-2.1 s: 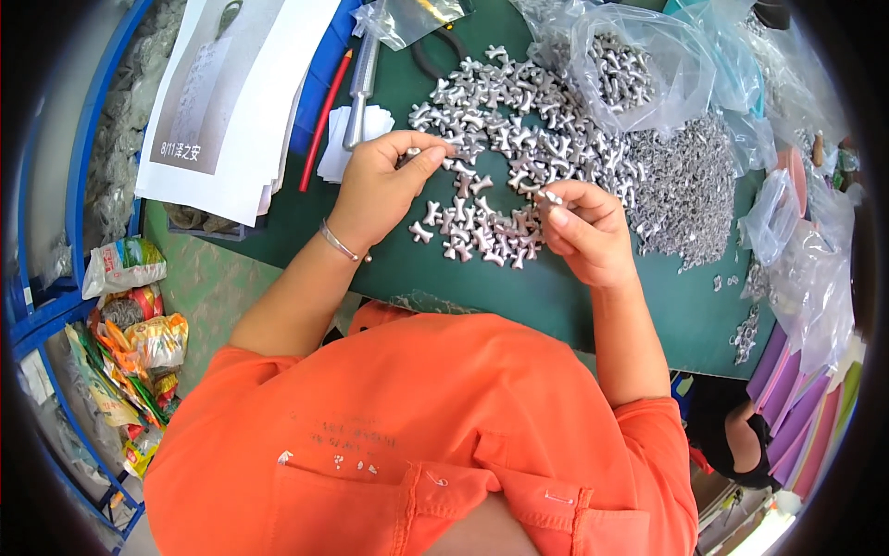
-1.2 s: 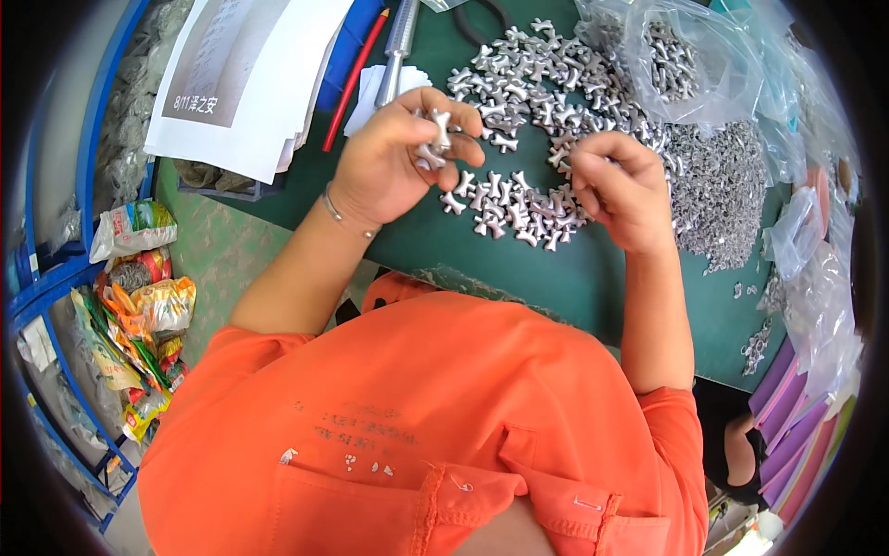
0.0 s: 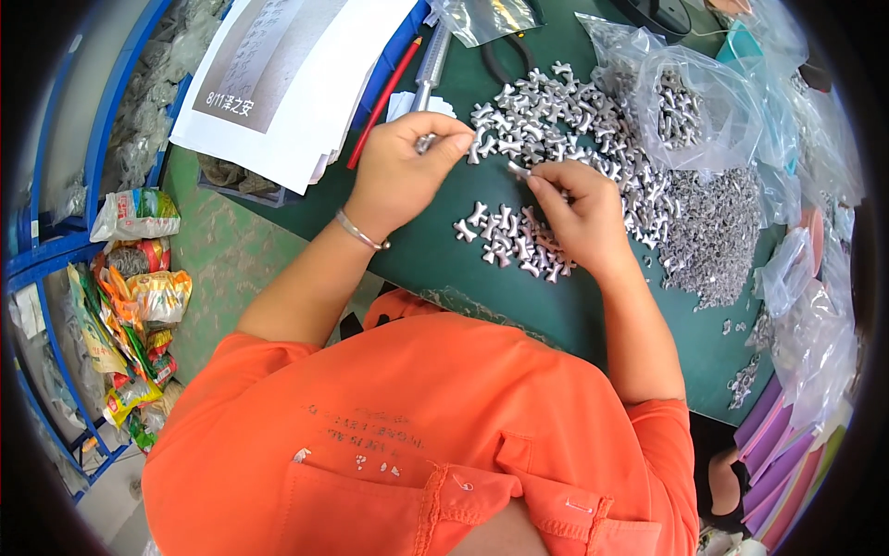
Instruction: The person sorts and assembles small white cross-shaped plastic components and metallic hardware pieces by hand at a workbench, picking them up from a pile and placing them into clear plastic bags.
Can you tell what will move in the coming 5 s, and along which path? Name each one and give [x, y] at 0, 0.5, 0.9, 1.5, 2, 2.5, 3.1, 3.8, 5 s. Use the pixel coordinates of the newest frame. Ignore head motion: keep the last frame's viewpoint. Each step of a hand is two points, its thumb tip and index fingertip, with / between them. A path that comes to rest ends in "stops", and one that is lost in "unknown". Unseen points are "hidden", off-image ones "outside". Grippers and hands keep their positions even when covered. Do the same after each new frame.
handful of silver bone-shaped pieces: [428, 142] [483, 147] [556, 215] [708, 129] hidden hidden hidden hidden hidden
handful of silver bone-shaped pieces: hidden hidden hidden hidden hidden hidden [474, 164] [502, 183] [523, 228]
left hand: [464, 145]/[465, 136] [475, 164]/[473, 143] [510, 143]/[510, 149] [539, 171]/[547, 163] [501, 242]/[517, 204] [521, 229]/[524, 221] [511, 176]/[510, 167] [509, 160]/[515, 164] [536, 238]/[532, 226]
right hand: [540, 180]/[537, 180] [523, 157]/[517, 151] [573, 162]/[543, 174] [733, 115]/[712, 101] [558, 283]/[556, 265] [585, 232]/[593, 222] [602, 227]/[605, 215] [604, 246]/[610, 235] [589, 242]/[595, 234]

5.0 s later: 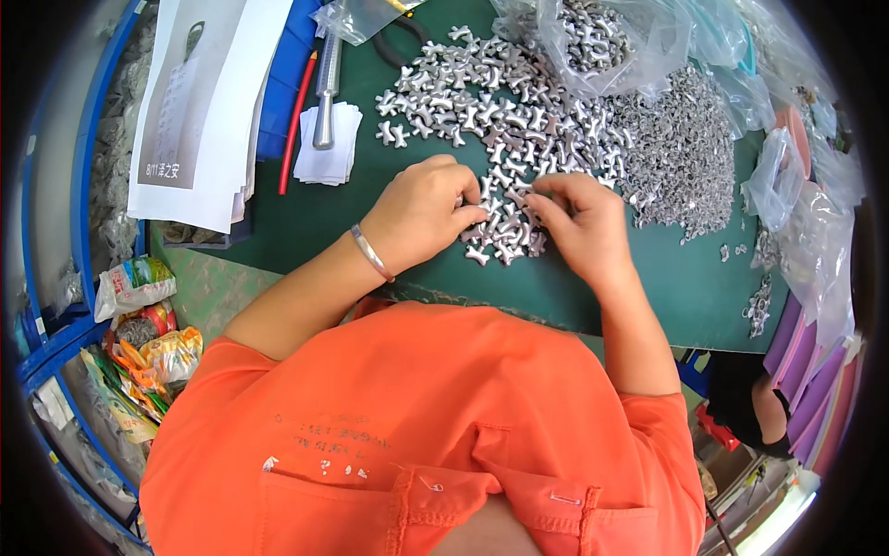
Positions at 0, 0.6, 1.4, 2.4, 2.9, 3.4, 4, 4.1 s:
handful of silver bone-shaped pieces: [463, 203] [437, 178] [467, 180] [428, 178] [430, 175] [432, 171] [449, 199] [429, 200]
left hand: [478, 210]/[471, 199] [455, 153]/[459, 164] [490, 193]/[481, 178] [456, 156]/[455, 158] [494, 168]/[496, 149] [464, 141]/[465, 150] [476, 214]/[473, 206] [448, 179]/[446, 177]
right hand: [538, 199]/[543, 189] [539, 204]/[539, 188] [549, 211]/[548, 195] [540, 172]/[540, 163] [528, 193]/[539, 187] [599, 197]/[591, 196] [589, 237]/[586, 226] [549, 232]/[549, 212]

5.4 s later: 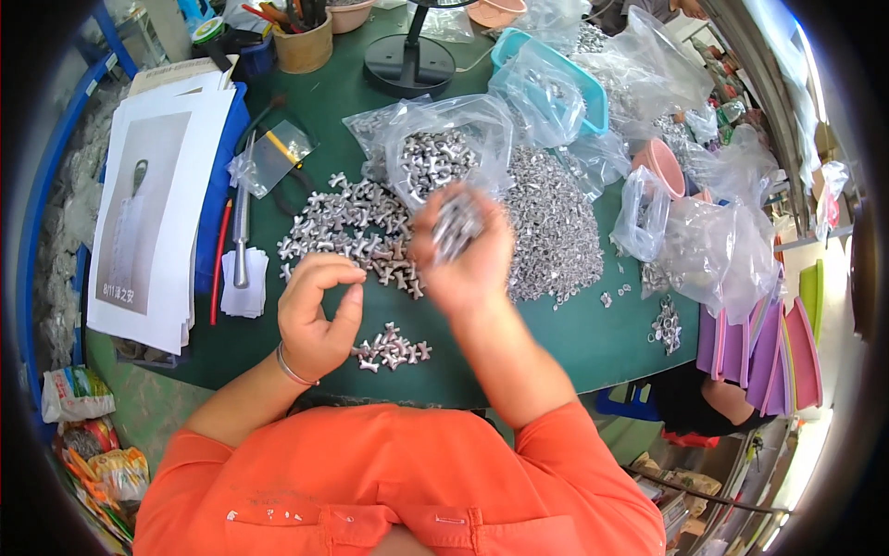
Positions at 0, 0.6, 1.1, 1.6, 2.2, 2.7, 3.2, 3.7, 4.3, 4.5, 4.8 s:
handful of silver bone-shaped pieces: hidden hidden [374, 316] [376, 311] [356, 307] [352, 311] [334, 322] [384, 318] [377, 316] [354, 333] [332, 317]
left hand: [356, 287]/[358, 275] [372, 356]/[369, 331] [362, 307]/[370, 305] [358, 304]/[371, 300] [380, 317]/[380, 304] [375, 313]/[374, 297] [341, 300]/[359, 295] [389, 324]/[385, 311] [372, 298]/[379, 306] [372, 300]/[381, 311] [349, 289]/[354, 297]
right hand: [475, 191]/[453, 191] [431, 348]/[428, 327] [475, 315]/[468, 307] [459, 302]/[447, 296] [420, 308]/[419, 298] [427, 315]/[435, 302] [472, 302]/[469, 292] [461, 308]/[452, 306] [416, 315]/[414, 314] [458, 303]/[452, 312] [415, 348]/[418, 333]

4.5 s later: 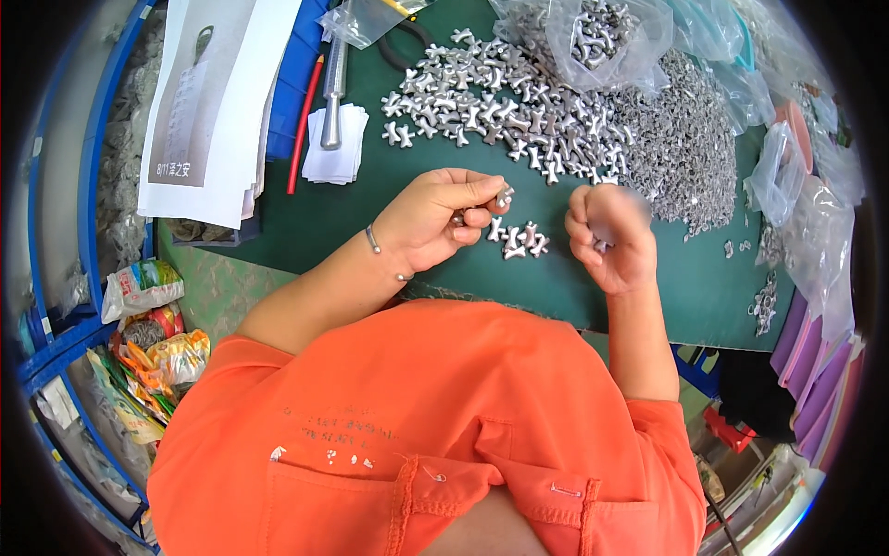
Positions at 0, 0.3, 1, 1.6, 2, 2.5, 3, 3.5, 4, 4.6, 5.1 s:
handful of silver bone-shaped pieces: [464, 214] [439, 192] [456, 196] [452, 210] [448, 220] [495, 197] [498, 185] [646, 74] hidden hidden hidden
left hand: [492, 177]/[501, 191] [465, 160]/[470, 171] [481, 222]/[475, 210] [500, 242]/[505, 222] [491, 212]/[490, 214] [526, 209]/[526, 204] [534, 178]/[532, 176] [485, 148]/[490, 145] [421, 116]/[399, 74] [485, 133]/[470, 106] [494, 210]/[499, 181]
right hand: [595, 198]/[587, 209] [531, 243]/[538, 227] [546, 232]/[549, 224] [546, 259]/[551, 246] [557, 247]/[563, 234] [605, 190]/[588, 209] [550, 159]/[513, 168] [666, 43]/[647, 44] [692, 1]/outside [486, 219]/[499, 155] [587, 174]/[598, 162]

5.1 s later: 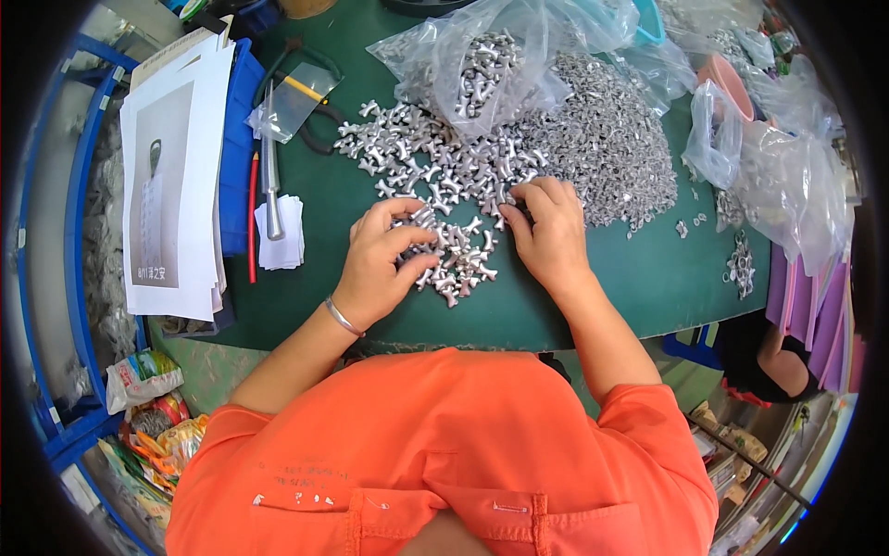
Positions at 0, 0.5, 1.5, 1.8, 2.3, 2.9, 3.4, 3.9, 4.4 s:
handful of silver bone-shaped pieces: hidden hidden [440, 240] [439, 250] [417, 251] [450, 254] [457, 258] [439, 270] hidden
few silver bone-shaped pieces: hidden [497, 250] hidden hidden hidden [485, 250] [480, 253] [514, 238] hidden
left hand: [431, 263]/[428, 236] [402, 256]/[402, 238] [419, 239]/[429, 230] [435, 252]/[437, 242] [435, 253]/[432, 238] [434, 245]/[443, 244] [439, 260]/[446, 253] [424, 273]/[433, 259] [448, 240]/[452, 224]
right hand: [512, 206]/[519, 192] [505, 242]/[493, 240] [461, 237]/[455, 221] [465, 246]/[457, 240] [469, 252]/[474, 239] [495, 250]/[479, 231] [475, 262]/[478, 242] [518, 239]/[519, 216] [470, 243]/[478, 222]

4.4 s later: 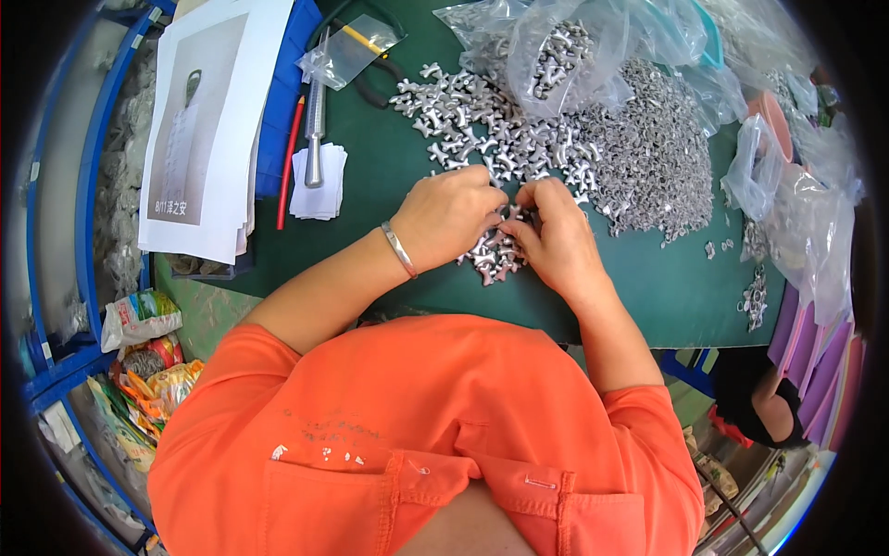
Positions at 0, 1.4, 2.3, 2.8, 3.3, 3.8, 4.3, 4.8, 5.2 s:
handful of silver bone-shaped pieces: hidden [480, 230] [485, 238] [438, 231] [463, 225] [486, 219] [461, 227] [483, 224] [500, 221]
few silver bone-shaped pieces: hidden hidden [541, 245] [582, 254] [548, 234] [587, 262] [547, 235] [562, 245] [589, 235]
left hand: [491, 215]/[498, 200] [477, 240]/[482, 220] [475, 215]/[491, 223] [452, 194]/[466, 206] [506, 225]/[508, 217] [501, 189]/[512, 189] [485, 187]/[493, 198] [521, 237]/[522, 221] [522, 235]/[520, 223]
right hand: [511, 222]/[523, 203] [530, 215]/[524, 200] [547, 223]/[536, 229] [580, 227]/[575, 231] [550, 231]/[548, 230] [586, 226]/[577, 237] [556, 237]/[551, 224] [546, 248]/[551, 228] [563, 230]/[565, 218]

